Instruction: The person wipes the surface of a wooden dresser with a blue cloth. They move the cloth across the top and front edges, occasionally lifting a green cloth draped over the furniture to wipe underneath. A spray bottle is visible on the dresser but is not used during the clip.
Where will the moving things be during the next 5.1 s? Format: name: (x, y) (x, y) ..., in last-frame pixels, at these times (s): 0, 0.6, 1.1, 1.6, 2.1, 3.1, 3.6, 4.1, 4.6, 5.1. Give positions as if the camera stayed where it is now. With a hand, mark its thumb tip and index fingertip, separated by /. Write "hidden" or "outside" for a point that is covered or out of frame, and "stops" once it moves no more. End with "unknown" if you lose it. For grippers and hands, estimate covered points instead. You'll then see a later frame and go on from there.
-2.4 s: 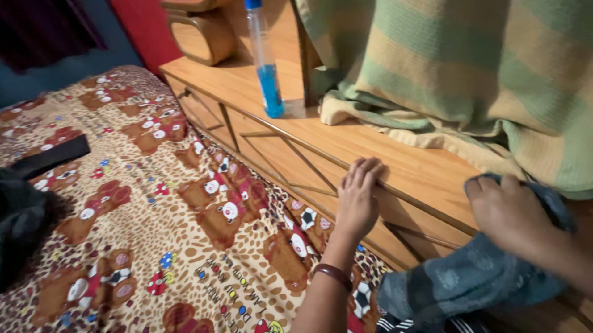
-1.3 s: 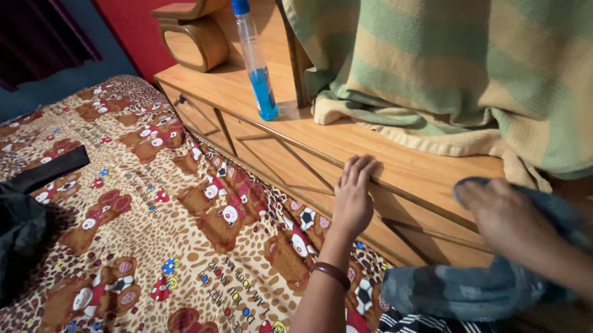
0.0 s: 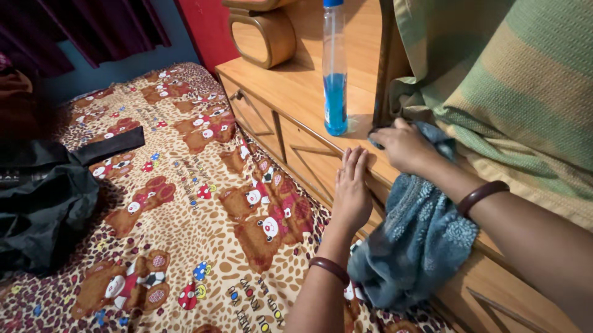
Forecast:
blue patterned cloth: (415, 231) (427, 254) outside outside outside outside outside outside outside outside
left hand: (359, 182)/(364, 151) (365, 228)/(360, 190) (380, 328)/(403, 301) outside (388, 310)/(387, 295) outside outside outside/(526, 308) outside outside/(512, 322)
right hand: (384, 144)/(375, 137) (387, 176)/(364, 174) (488, 316)/(463, 285) outside outside outside outside outside outside outside

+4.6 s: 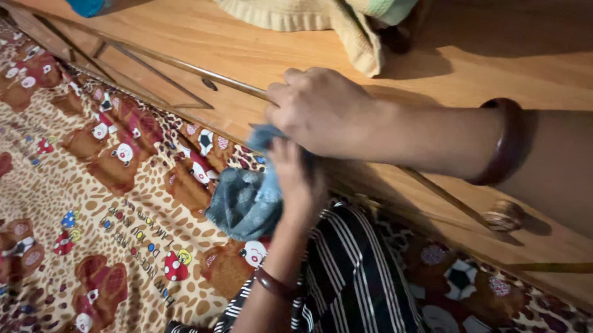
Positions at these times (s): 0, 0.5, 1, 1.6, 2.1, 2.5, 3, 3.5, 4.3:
blue patterned cloth: (252, 196) (247, 196) (242, 201) (235, 192) (234, 194) (224, 192) (226, 194) (227, 191) (218, 188)
left hand: (305, 161)/(292, 140) (301, 159)/(274, 142) (280, 155)/(271, 145) (265, 150)/(253, 139) (266, 150)/(252, 138) (260, 141)/(250, 129) (263, 133)/(242, 120) (260, 126)/(252, 126) (252, 114)/(231, 109)
right hand: (278, 117)/(282, 107) (297, 128)/(263, 79) (301, 125)/(263, 79) (300, 123)/(265, 78) (300, 126)/(261, 77) (301, 127)/(268, 80) (301, 126)/(262, 82) (299, 133)/(265, 85) (297, 132)/(264, 88)

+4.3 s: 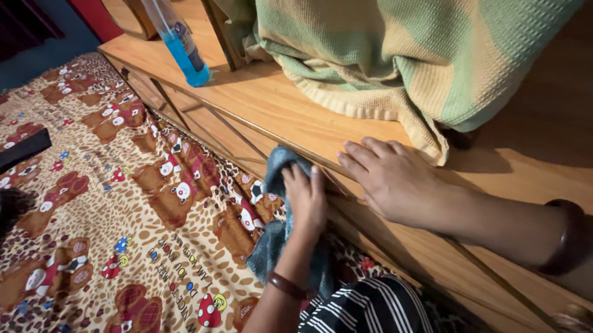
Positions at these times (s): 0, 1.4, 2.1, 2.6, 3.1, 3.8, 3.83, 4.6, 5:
blue patterned cloth: (278, 231) (273, 238) (310, 255) outside outside outside outside outside outside
left hand: (319, 170)/(299, 162) (313, 176)/(292, 164) (311, 153)/(328, 140) outside outside outside outside outside unknown
right hand: (364, 193)/(339, 152) (369, 200)/(340, 156) (346, 220)/(326, 181) unknown

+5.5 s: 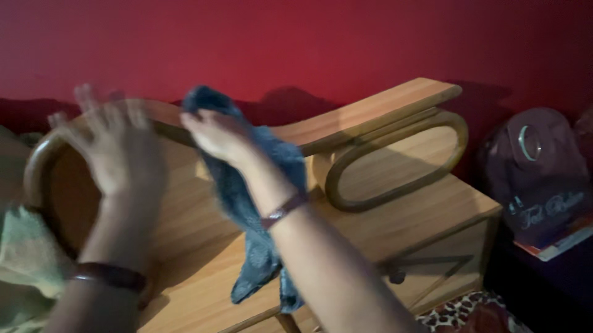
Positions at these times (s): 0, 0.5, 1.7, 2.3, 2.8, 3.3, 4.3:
blue patterned cloth: (248, 199) (339, 211) (377, 205) (244, 198) (134, 162) (153, 219) hidden
left hand: (144, 134)/(131, 89) (203, 152)/(187, 109) (222, 166)/(208, 143) (91, 234)/(71, 192) outside outside unknown
right hand: (187, 116)/(195, 124) (341, 108)/(347, 115) (355, 99)/(359, 96) (157, 119)/(175, 128) (8, 166)/(24, 157) outside/(13, 185) unknown

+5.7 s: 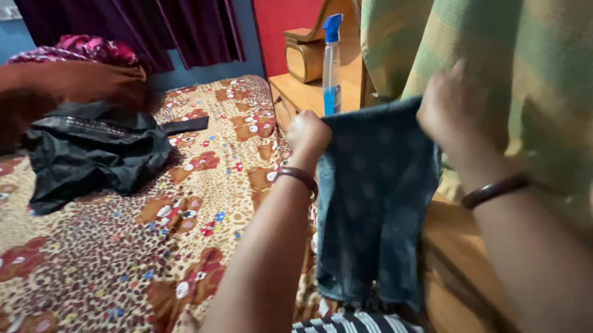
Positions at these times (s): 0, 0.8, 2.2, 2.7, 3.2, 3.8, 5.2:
blue patterned cloth: (375, 199) (368, 222) (367, 195) (364, 197) (347, 179) (331, 152) (293, 205)
spray bottle with blue liquid: (332, 72) (332, 72) (332, 72) (332, 72) (330, 72) (316, 66) (315, 78)
left hand: (315, 122)/(309, 120) (369, 181)/(369, 162) (343, 170)/(332, 145) (330, 137)/(323, 133) (339, 114)/(330, 104) (322, 107)/(312, 96) (289, 228)/(299, 224)
right hand: (435, 92)/(440, 83) (372, 163)/(387, 157) (380, 153)/(392, 138) (367, 163)/(365, 146) (340, 160)/(339, 137) (335, 114)/(352, 107) (274, 230)/(261, 214)

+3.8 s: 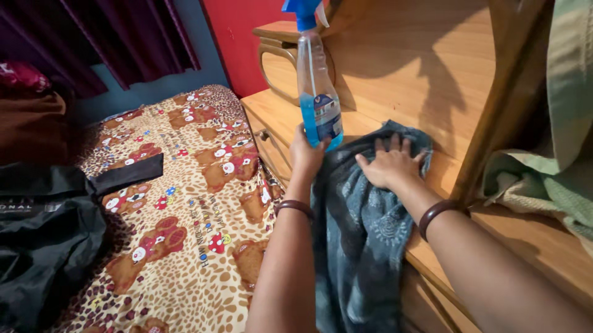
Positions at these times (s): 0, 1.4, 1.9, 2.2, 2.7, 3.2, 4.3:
blue patterned cloth: (359, 222) outside outside outside outside outside outside
spray bottle with blue liquid: (317, 81) (325, 106) stops
left hand: (328, 142)/(308, 125) outside outside outside (436, 330)/(439, 324) outside outside
right hand: (358, 157)/(379, 139) outside outside outside outside/(477, 328) outside outside

